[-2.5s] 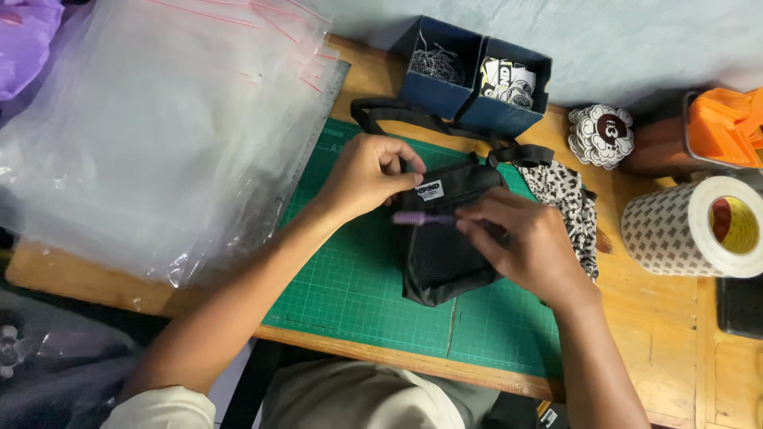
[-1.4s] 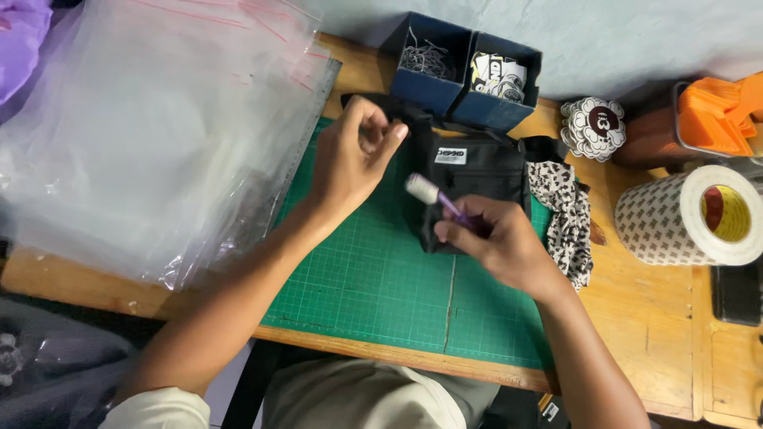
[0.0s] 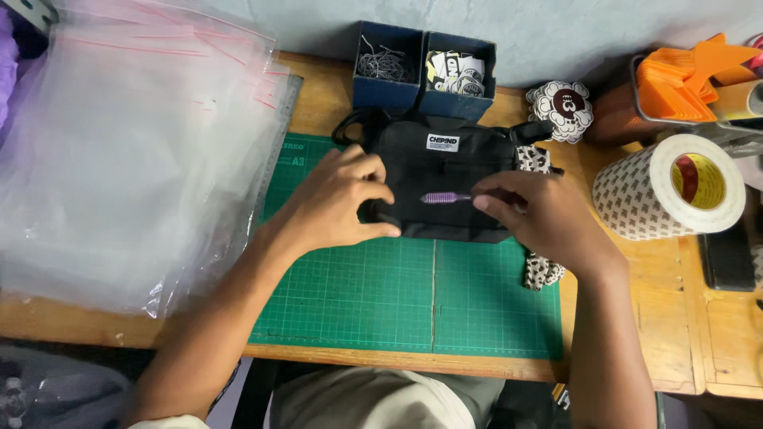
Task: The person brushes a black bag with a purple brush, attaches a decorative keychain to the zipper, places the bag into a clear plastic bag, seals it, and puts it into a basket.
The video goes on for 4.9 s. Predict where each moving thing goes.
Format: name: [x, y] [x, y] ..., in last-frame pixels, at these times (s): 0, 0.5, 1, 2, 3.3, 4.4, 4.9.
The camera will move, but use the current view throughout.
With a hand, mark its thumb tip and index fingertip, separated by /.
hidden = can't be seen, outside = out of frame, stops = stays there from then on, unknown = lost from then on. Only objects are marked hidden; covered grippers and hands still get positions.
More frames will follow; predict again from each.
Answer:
black shoulder bag: [439, 181] [464, 175] [454, 178] [424, 198] [407, 186] stops
purple toothbrush: [475, 198] [449, 228] [522, 193] [493, 268] [498, 253] [494, 186] [461, 219]
left hand: [392, 237]/[386, 211] [400, 216]/[398, 210] [398, 222]/[403, 209] [370, 239]/[368, 211] [449, 246]/[446, 242] [401, 218]/[410, 221] [391, 209]/[407, 206]
right hand: [482, 209]/[479, 194] [456, 249]/[463, 241] [525, 212]/[530, 208] [497, 279]/[499, 273] [497, 262]/[496, 257] [493, 202]/[493, 203] [461, 235]/[462, 230]

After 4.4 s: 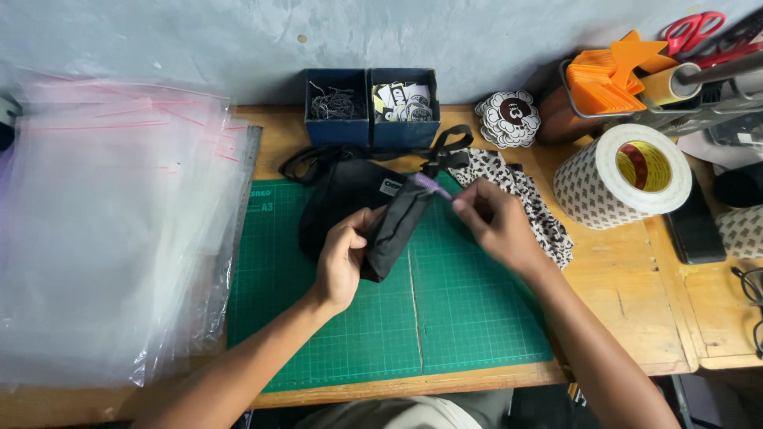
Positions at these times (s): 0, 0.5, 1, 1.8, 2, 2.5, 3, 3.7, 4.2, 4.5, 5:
black shoulder bag: [372, 217] [376, 216] [370, 212] [365, 200] [362, 209] [375, 238] [420, 239] [407, 248] [407, 251] [415, 236] [415, 233]
purple toothbrush: [454, 200] [428, 237] [413, 259] [435, 229] [436, 215] [471, 201] [472, 183] [403, 244] [407, 234] [459, 195] [445, 221]
left hand: [368, 245]/[378, 247] [360, 237]/[376, 232] [358, 227]/[372, 221] [303, 210]/[334, 194] [304, 210]/[335, 197] [309, 220]/[327, 209] [353, 239]/[322, 264] [339, 279]/[318, 301] [359, 220]/[340, 222] [353, 217]/[347, 222] [354, 223]/[359, 213]
right hand: [457, 215]/[457, 216] [430, 253]/[430, 247] [417, 264]/[417, 266] [434, 241]/[433, 235] [436, 222]/[441, 187] [461, 215]/[438, 217] [473, 199]/[480, 181] [420, 253]/[414, 253] [419, 239]/[415, 241] [472, 212]/[472, 206] [456, 231]/[455, 226]

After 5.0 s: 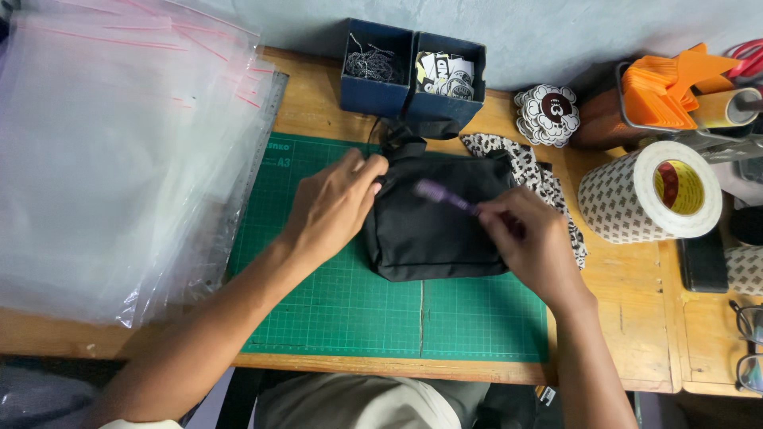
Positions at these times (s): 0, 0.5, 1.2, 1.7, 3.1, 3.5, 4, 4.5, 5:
purple toothbrush: [472, 210] [450, 260] [528, 198] [507, 271] [520, 227] [431, 200] [432, 208] [442, 203] [423, 202]
left hand: [377, 196]/[383, 187] [380, 279]/[390, 204] [379, 284]/[393, 196] [374, 284]/[395, 196] [370, 286]/[393, 176] [369, 283]/[388, 170] [367, 283]/[386, 171] [371, 284]/[389, 174] [379, 179]/[374, 178]
right hand: [482, 221]/[482, 216] [462, 272]/[456, 264] [545, 212]/[541, 210] [519, 277]/[516, 280] [534, 237]/[530, 239] [444, 211]/[439, 212] [446, 218]/[444, 214] [454, 212]/[451, 207] [436, 205]/[433, 206]

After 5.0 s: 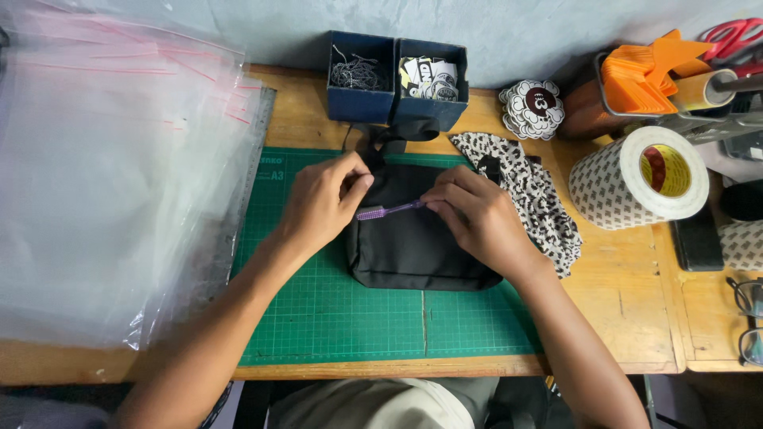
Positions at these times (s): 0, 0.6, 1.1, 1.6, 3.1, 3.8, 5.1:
black shoulder bag: [423, 229] [435, 224] [441, 225] [422, 225] [409, 234] [408, 234] [393, 247]
purple toothbrush: [416, 205] [452, 173] [520, 171] [515, 177] stops
left hand: [372, 185]/[366, 184] [371, 191]/[367, 190] [367, 197]/[362, 198] [350, 188]/[342, 190] [359, 212]/[341, 178] [356, 205]/[348, 181] [354, 196]/[348, 178]
right hand: [429, 206]/[426, 208] [465, 181]/[462, 177] [538, 184]/[529, 184] [501, 172]/[504, 168] [459, 202]/[477, 164] [400, 255]/[391, 202] [438, 228]/[454, 157]

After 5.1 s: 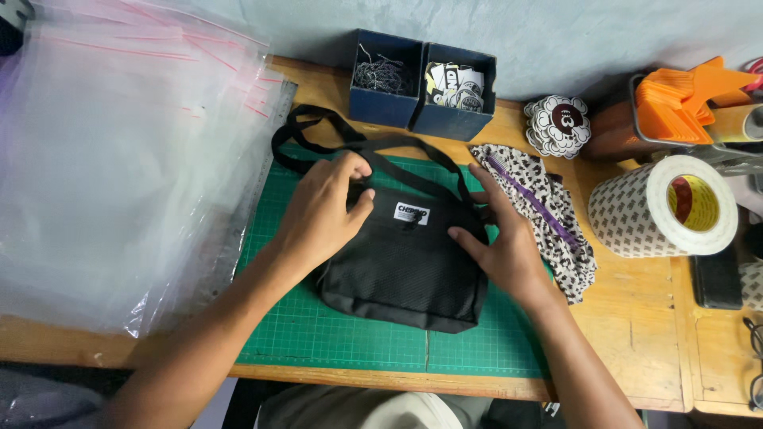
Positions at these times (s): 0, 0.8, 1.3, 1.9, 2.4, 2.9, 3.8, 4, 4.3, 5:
black shoulder bag: [405, 256] [394, 274] [404, 280] [410, 281] [408, 280] [407, 276] [429, 270] [418, 277] [415, 272] [416, 265]
left hand: [370, 202]/[366, 183] [309, 183]/[318, 132] [305, 175]/[295, 114] [227, 116]/[239, 88] [167, 68]/[184, 75] [184, 78]/[184, 74] [230, 92]/[247, 83] [195, 85]/[205, 65] [219, 85]/[215, 68] [223, 107]/[233, 96]
right hand: [452, 241]/[476, 170] [458, 250]/[467, 181] [459, 256]/[459, 182] [467, 251]/[471, 176] [480, 238]/[472, 193] [500, 207]/[511, 224] [520, 187]/[507, 217] [500, 210]/[509, 240] [520, 200]/[528, 233] [512, 192]/[516, 224]

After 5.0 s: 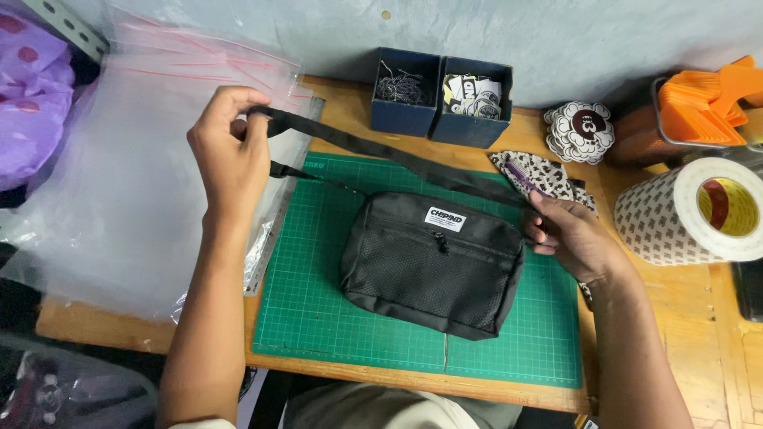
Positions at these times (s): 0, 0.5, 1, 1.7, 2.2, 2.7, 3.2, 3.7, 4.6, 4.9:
black shoulder bag: [433, 265] [448, 266] [438, 265] [435, 267] [433, 268] [433, 269] [429, 268] [430, 268] [436, 285] [437, 284]
left hand: [259, 120]/[268, 110] [265, 143]/[291, 127] [282, 127]/[284, 122] [303, 162]/[303, 107] [426, 243]/[438, 238] [414, 243]/[420, 245] [405, 226]/[408, 223] [390, 209]/[403, 185] [394, 224]/[388, 222] [395, 223]/[387, 221]
right hand: [529, 195]/[535, 227] [545, 195]/[553, 216] [550, 205]/[549, 229] [505, 220]/[507, 203] [484, 222]/[488, 196] [470, 238]/[471, 221] [452, 234]/[466, 193] [423, 215]/[415, 208] [452, 198]/[447, 183] [452, 200]/[446, 189]

